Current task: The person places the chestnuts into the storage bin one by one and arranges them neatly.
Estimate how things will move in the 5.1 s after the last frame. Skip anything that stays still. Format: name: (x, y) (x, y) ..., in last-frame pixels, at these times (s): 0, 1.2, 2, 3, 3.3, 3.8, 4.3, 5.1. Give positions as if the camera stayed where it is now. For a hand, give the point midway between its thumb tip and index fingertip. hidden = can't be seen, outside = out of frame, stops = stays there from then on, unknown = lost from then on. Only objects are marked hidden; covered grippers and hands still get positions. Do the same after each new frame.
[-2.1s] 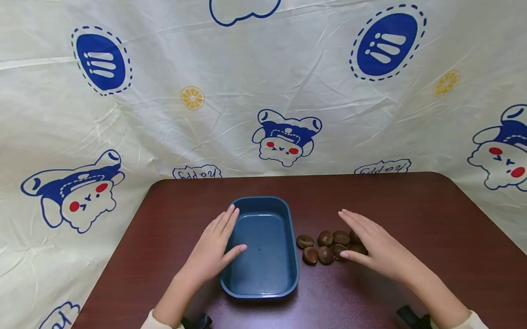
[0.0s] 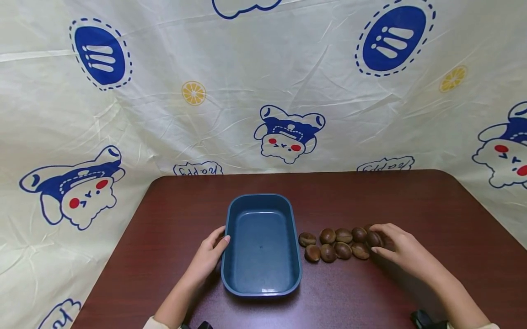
brown chestnut: (375, 239) (296, 240) (259, 261) (245, 273) stops
right hand: (377, 237) (301, 241) (264, 260) (251, 275) (250, 275) (248, 269) (251, 256) (297, 232)

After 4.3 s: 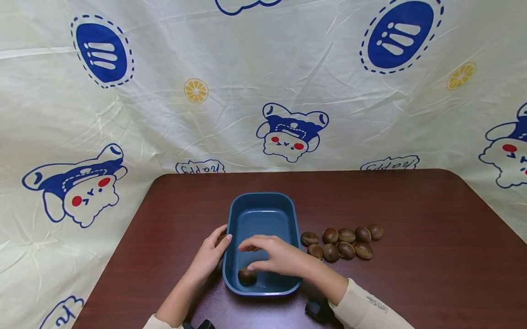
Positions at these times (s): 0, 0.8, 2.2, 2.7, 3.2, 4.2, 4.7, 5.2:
brown chestnut: (364, 250) (364, 250) (364, 250) (363, 250) (363, 250) (347, 237) (310, 233) (277, 241)
right hand: (253, 256) (300, 232) (365, 235) (366, 244) (366, 248) (350, 234) (316, 232) (282, 242)

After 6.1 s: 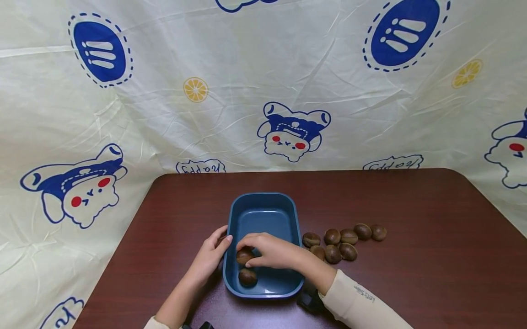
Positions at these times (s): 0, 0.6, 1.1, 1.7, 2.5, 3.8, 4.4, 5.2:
right hand: (250, 256) (251, 257) (252, 259) (249, 250) (269, 233) (339, 237) (352, 246) (353, 249)

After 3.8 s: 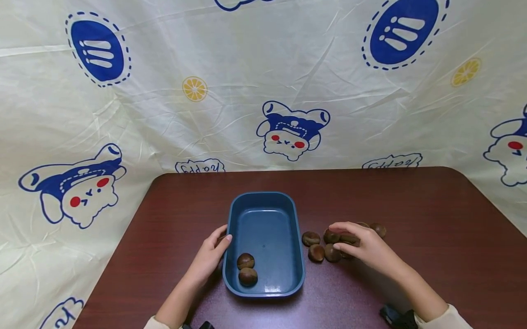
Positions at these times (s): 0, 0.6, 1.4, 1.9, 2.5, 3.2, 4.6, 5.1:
brown chestnut: (348, 252) (347, 249) (348, 249) (348, 241) (337, 228) (300, 222) (245, 240) (247, 245)
right hand: (339, 236) (352, 245) (353, 247) (353, 239) (341, 228) (305, 222) (251, 238) (252, 244)

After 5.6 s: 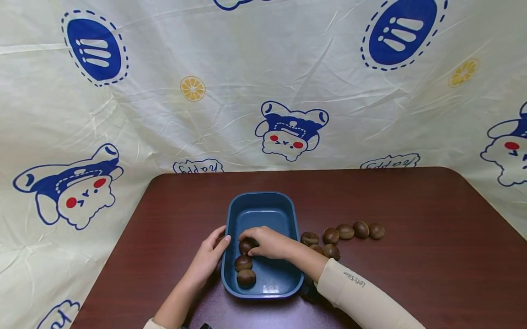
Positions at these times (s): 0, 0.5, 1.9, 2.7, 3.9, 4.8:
brown chestnut: (331, 251) (331, 251) (331, 251) (331, 251) (331, 252) (326, 233)
right hand: (252, 245) (252, 242) (286, 221) (329, 231) (333, 252) (328, 232)

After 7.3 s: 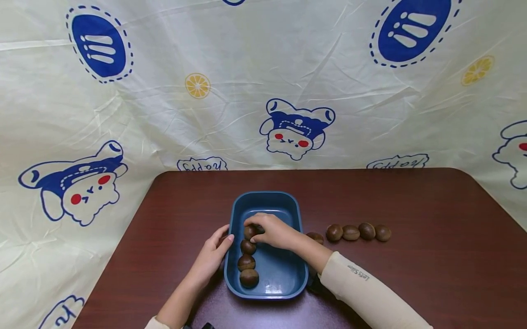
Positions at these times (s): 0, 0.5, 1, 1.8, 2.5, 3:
right hand: (256, 230) (257, 230) (257, 223) (299, 214) (323, 245) (326, 257)

